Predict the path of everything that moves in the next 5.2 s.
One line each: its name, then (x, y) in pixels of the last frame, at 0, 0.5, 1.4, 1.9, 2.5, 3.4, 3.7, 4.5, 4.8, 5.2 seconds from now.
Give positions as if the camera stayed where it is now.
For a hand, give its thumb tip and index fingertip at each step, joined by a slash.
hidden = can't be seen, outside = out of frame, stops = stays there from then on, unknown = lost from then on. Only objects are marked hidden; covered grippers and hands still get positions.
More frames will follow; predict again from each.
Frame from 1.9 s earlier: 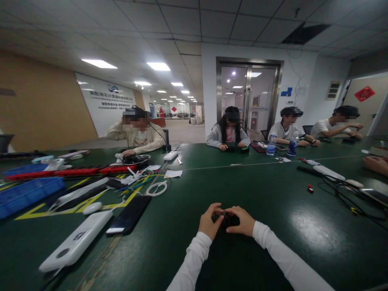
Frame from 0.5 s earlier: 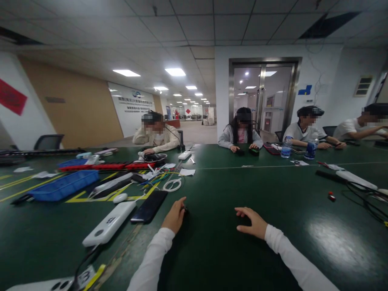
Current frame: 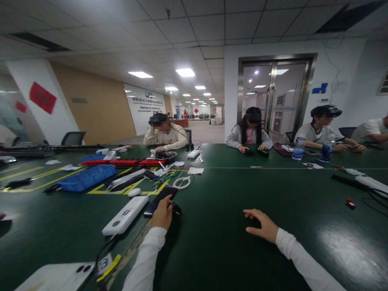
small black device: (176, 209) (176, 210) (177, 209) (209, 212) (249, 220) (245, 220) (245, 219) (194, 205) (178, 206) (176, 207)
tiny black and metal part: hidden hidden hidden hidden hidden (218, 199) (231, 205) hidden hidden hidden
left hand: (171, 207)/(172, 196) (173, 208)/(172, 198) (175, 208)/(175, 204) (207, 211)/(209, 207) (240, 219)/(243, 207) (220, 201)/(215, 195) (230, 208)/(229, 200) (192, 204)/(196, 196) (175, 203)/(175, 195) (173, 204)/(171, 197)

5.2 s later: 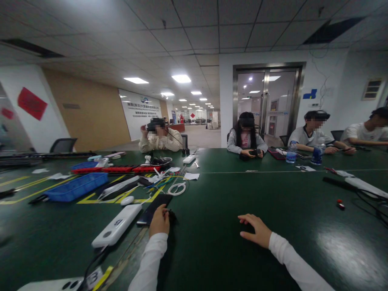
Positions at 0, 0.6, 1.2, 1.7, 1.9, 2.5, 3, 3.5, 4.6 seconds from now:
small black device: (171, 215) (172, 215) (171, 216) (197, 215) (222, 219) (242, 225) (241, 227) (242, 226) (167, 216)
left hand: (167, 212)/(166, 205) (169, 213)/(169, 206) (169, 215)/(171, 211) (197, 217)/(197, 209) (222, 223)/(224, 212) (235, 224)/(237, 213) (207, 204)/(203, 200) (233, 226)/(240, 212) (165, 212)/(160, 203)

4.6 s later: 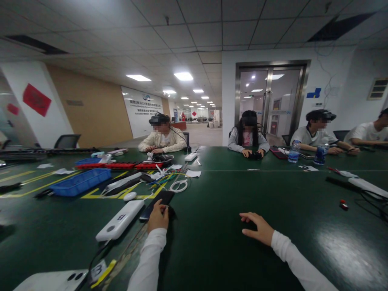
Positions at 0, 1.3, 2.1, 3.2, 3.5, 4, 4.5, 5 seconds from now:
small black device: (169, 212) (172, 211) (174, 210) (185, 213) (229, 218) (246, 222) stops
left hand: (167, 208)/(162, 199) (170, 210)/(170, 204) (170, 211)/(173, 204) (185, 211)/(188, 206) (229, 219)/(234, 212) (241, 223)/(245, 213) (219, 202)/(214, 198) (242, 223)/(250, 214)

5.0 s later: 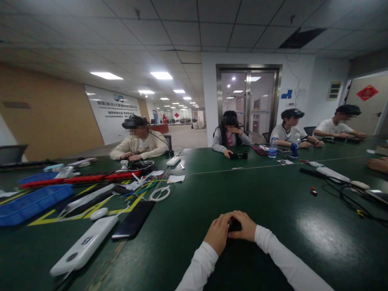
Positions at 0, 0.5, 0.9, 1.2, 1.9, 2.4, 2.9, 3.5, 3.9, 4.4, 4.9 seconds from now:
small black device: (233, 225) (160, 220) (144, 228) (146, 228) (148, 229) (149, 229) (150, 229) (208, 222) (232, 223) stops
left hand: (228, 227)/(235, 216) (160, 221)/(161, 211) (139, 226)/(134, 218) (144, 225)/(141, 217) (144, 225)/(141, 218) (146, 225)/(142, 219) (150, 226)/(146, 221) (209, 225)/(210, 214) (229, 225)/(229, 214) (195, 207)/(190, 204) (226, 228)/(233, 215)

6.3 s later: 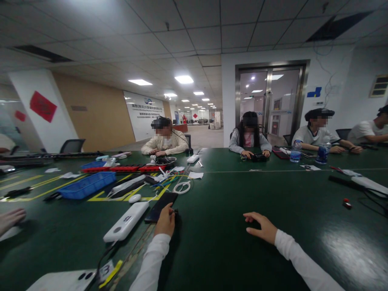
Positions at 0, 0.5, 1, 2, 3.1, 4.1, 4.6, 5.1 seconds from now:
small black device: (175, 213) (175, 214) (175, 215) (178, 216) (247, 221) (242, 218) (183, 210) (180, 213)
left hand: (174, 213)/(173, 204) (174, 213)/(174, 204) (175, 215)/(175, 206) (178, 215)/(180, 213) (242, 223)/(244, 212) (237, 222)/(243, 211) (183, 211)/(183, 202) (177, 212)/(175, 203)

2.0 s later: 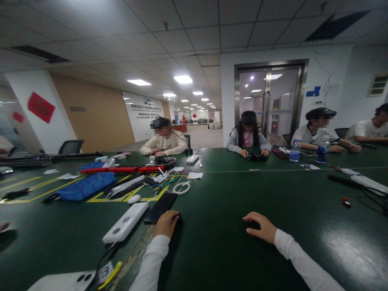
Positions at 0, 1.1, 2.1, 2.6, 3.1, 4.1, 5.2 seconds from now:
small black device: (178, 217) (246, 221) (241, 218) (183, 211) (179, 213) (180, 214) (247, 222)
left hand: (178, 216)/(180, 213) (242, 223)/(243, 212) (237, 222)/(242, 211) (183, 211)/(183, 202) (176, 212)/(175, 204) (179, 214)/(180, 210) (244, 224)/(244, 213)

